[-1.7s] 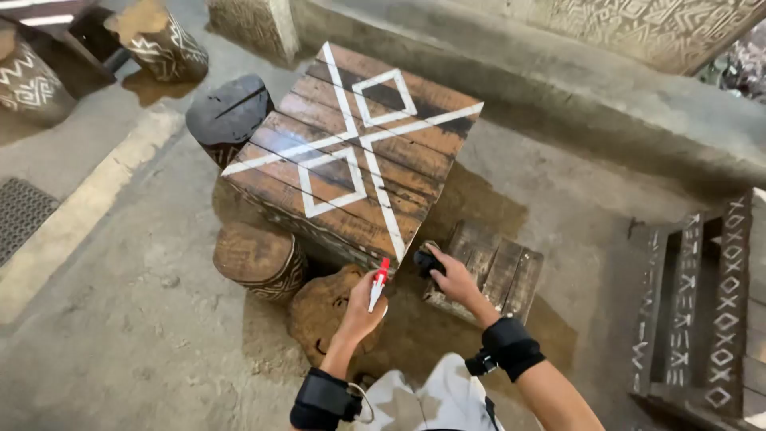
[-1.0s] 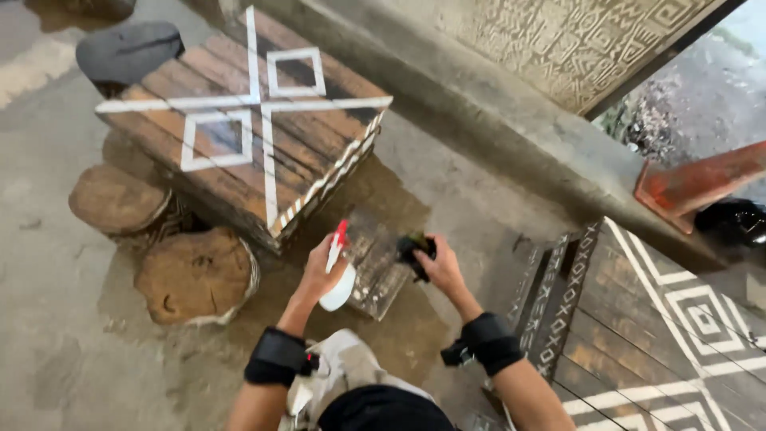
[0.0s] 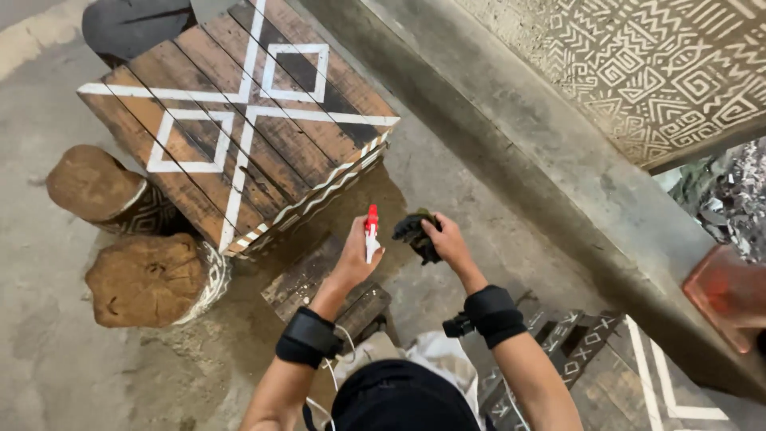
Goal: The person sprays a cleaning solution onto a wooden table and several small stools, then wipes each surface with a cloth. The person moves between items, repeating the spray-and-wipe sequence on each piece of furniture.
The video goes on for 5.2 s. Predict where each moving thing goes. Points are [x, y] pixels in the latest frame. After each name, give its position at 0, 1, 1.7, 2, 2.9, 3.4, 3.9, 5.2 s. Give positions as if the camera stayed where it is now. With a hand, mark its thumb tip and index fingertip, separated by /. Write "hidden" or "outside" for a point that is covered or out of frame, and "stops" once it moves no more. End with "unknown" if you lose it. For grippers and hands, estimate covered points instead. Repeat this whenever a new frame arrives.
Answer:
white spray bottle with red nozzle: [371, 237] [407, 89] [346, 75] [345, 72] [334, 80] [335, 85] [335, 87] [357, 109]
dark olive green cloth: [416, 235] [433, 95] [374, 80] [370, 68] [324, 46] [354, 77] [338, 92] [368, 99]
left hand: [382, 248]/[373, 221] [411, 91]/[405, 77] [348, 74]/[345, 74] [347, 71]/[342, 69] [336, 79]/[331, 78] [337, 84]/[331, 84] [337, 87]/[330, 85] [364, 104]/[354, 106]
right hand: [424, 222]/[423, 221] [430, 82]/[424, 82] [373, 75]/[373, 76] [369, 64]/[369, 65] [324, 57]/[314, 46] [360, 82]/[345, 80] [347, 99]/[331, 95] [379, 106]/[364, 90]

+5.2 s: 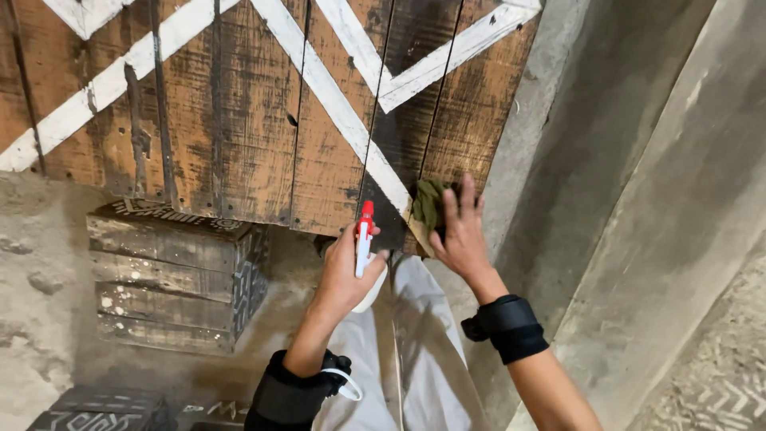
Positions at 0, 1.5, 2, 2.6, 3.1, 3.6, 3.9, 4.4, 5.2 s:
white spray bottle with red nozzle: [364, 247] [310, 259] [321, 251] [243, 230] [204, 224] [251, 246] [274, 251] [339, 275] [194, 257]
dark olive green cloth: [432, 206] [430, 125] [412, 219] [318, 167] [326, 132] [418, 193] [357, 167] [458, 195] [245, 149]
left hand: [384, 254]/[371, 228] [324, 256]/[322, 242] [335, 247]/[334, 234] [257, 228]/[255, 212] [216, 221]/[217, 207] [262, 248]/[262, 226] [288, 248]/[287, 236] [350, 273]/[346, 265] [201, 249]/[197, 245]
right hand: [432, 234]/[443, 191] [419, 145]/[435, 103] [430, 238]/[425, 209] [313, 209]/[311, 173] [327, 159]/[326, 119] [418, 216]/[410, 191] [351, 202]/[347, 173] [453, 220]/[449, 198] [248, 178]/[224, 155]

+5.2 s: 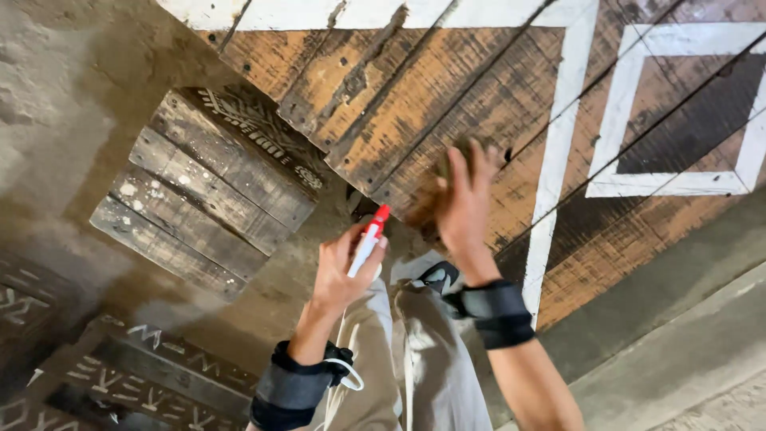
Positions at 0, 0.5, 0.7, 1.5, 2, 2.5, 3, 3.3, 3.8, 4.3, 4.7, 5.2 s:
white spray bottle with red nozzle: [367, 243] [322, 196] [320, 192] [567, 242] [632, 254] outside outside outside outside outside outside outside
dark olive green cloth: [464, 162] [486, 107] [361, 103] [697, 117] [647, 204] [731, 142] outside outside outside outside outside outside
left hand: [382, 241]/[373, 231] [335, 195]/[328, 174] [335, 189]/[329, 168] [580, 241]/[573, 224] [650, 253]/[633, 239] outside/[762, 188] outside outside outside outside outside outside
right hand: [439, 185]/[442, 156] [454, 132]/[451, 120] [361, 148]/[337, 119] [652, 145]/[686, 105] [654, 232]/[647, 219] [704, 179]/[716, 151] outside outside outside outside outside outside

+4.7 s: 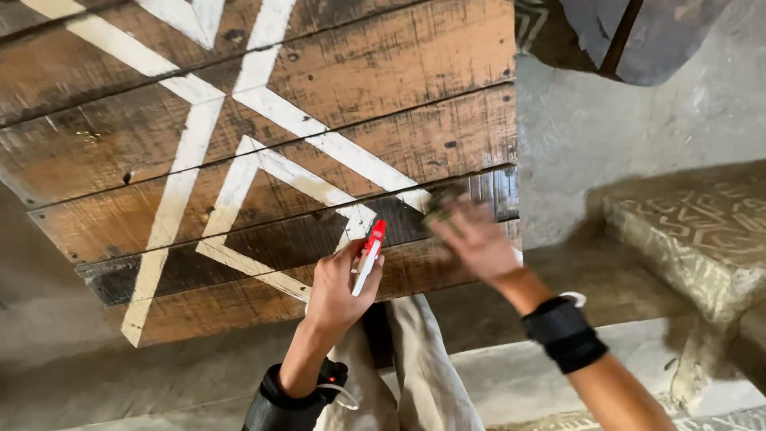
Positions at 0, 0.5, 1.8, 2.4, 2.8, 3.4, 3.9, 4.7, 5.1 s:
white spray bottle with red nozzle: [367, 260] [301, 238] [378, 173] [422, 193] [425, 187] outside [426, 35] [259, 229] [266, 247]
dark olive green cloth: [445, 206] [335, 179] outside [465, 90] [439, 68] outside outside [365, 111] [297, 112]
left hand: [380, 259]/[371, 245] [312, 236]/[305, 220] [391, 172]/[376, 159] [435, 196]/[416, 174] [439, 189]/[419, 169] [465, 4]/outside [445, 35]/[420, 19] [269, 232]/[252, 212] [273, 244]/[261, 225]
right hand: [462, 234]/[434, 216] [359, 214]/[321, 196] outside [498, 85]/[455, 98] [471, 81]/[424, 75] outside outside [387, 120]/[347, 118] [320, 136]/[279, 118]

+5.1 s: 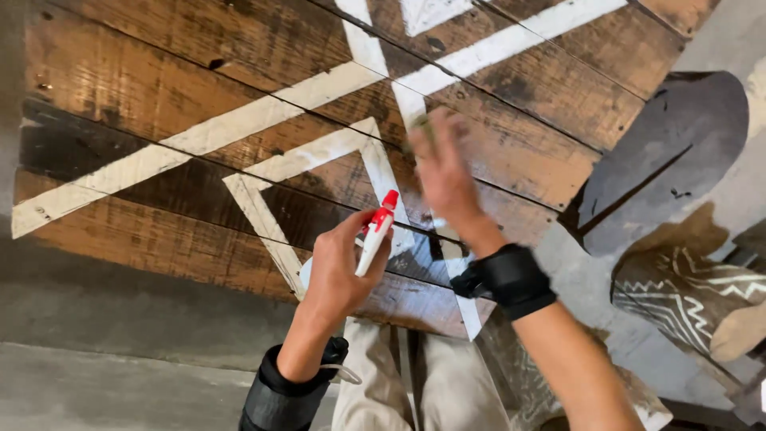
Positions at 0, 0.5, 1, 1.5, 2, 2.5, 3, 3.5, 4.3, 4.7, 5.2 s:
white spray bottle with red nozzle: [375, 236] [384, 287] [374, 294] [366, 302] [362, 297] [335, 295] [312, 291] [287, 258] [234, 295] [238, 317] [186, 255]
dark olive green cloth: [429, 132] [493, 184] [449, 216] [402, 258] [464, 179] [403, 205] [340, 207] [407, 195] [363, 130] [319, 248] [347, 175]
left hand: [389, 239]/[379, 213] [394, 285]/[389, 247] [379, 303]/[380, 267] [370, 311]/[368, 275] [367, 306]/[366, 274] [341, 304]/[339, 271] [319, 300]/[317, 269] [297, 265]/[290, 250] [239, 308]/[238, 281] [249, 331]/[243, 314] [196, 265]/[192, 249]
right hand: [427, 160]/[414, 127] [483, 206]/[484, 174] [461, 238]/[426, 230] [420, 274]/[389, 262] [457, 198]/[453, 170] [415, 216]/[387, 205] [361, 231]/[324, 213] [416, 217]/[394, 194] [370, 162]/[358, 124] [345, 273]/[308, 255] [351, 185]/[346, 149]

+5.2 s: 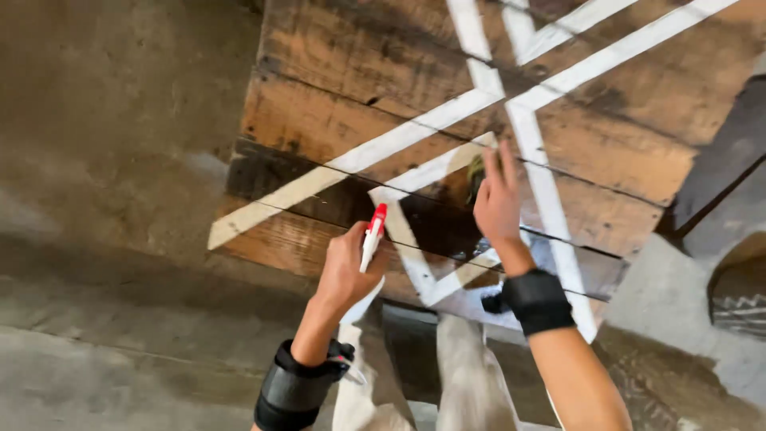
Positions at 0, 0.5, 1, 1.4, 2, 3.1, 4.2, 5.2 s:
white spray bottle with red nozzle: [372, 241] [285, 212] [281, 221] [288, 205] [150, 158] [159, 227] [223, 291] [288, 296]
dark olive green cloth: [482, 175] [386, 168] [329, 162] [415, 191] [267, 141] [302, 164] [338, 252] [431, 229]
left hand: [382, 248]/[375, 236] [287, 226]/[291, 201] [285, 233]/[289, 209] [293, 212]/[289, 198] [151, 168]/[159, 140] [159, 237]/[165, 216] [226, 303]/[230, 278] [295, 307]/[294, 284]
right hand: [485, 184]/[483, 152] [403, 188]/[384, 171] [340, 191]/[318, 168] [429, 216]/[413, 193] [261, 171]/[240, 140] [286, 188]/[281, 152] [337, 276]/[323, 249] [412, 247]/[414, 222]

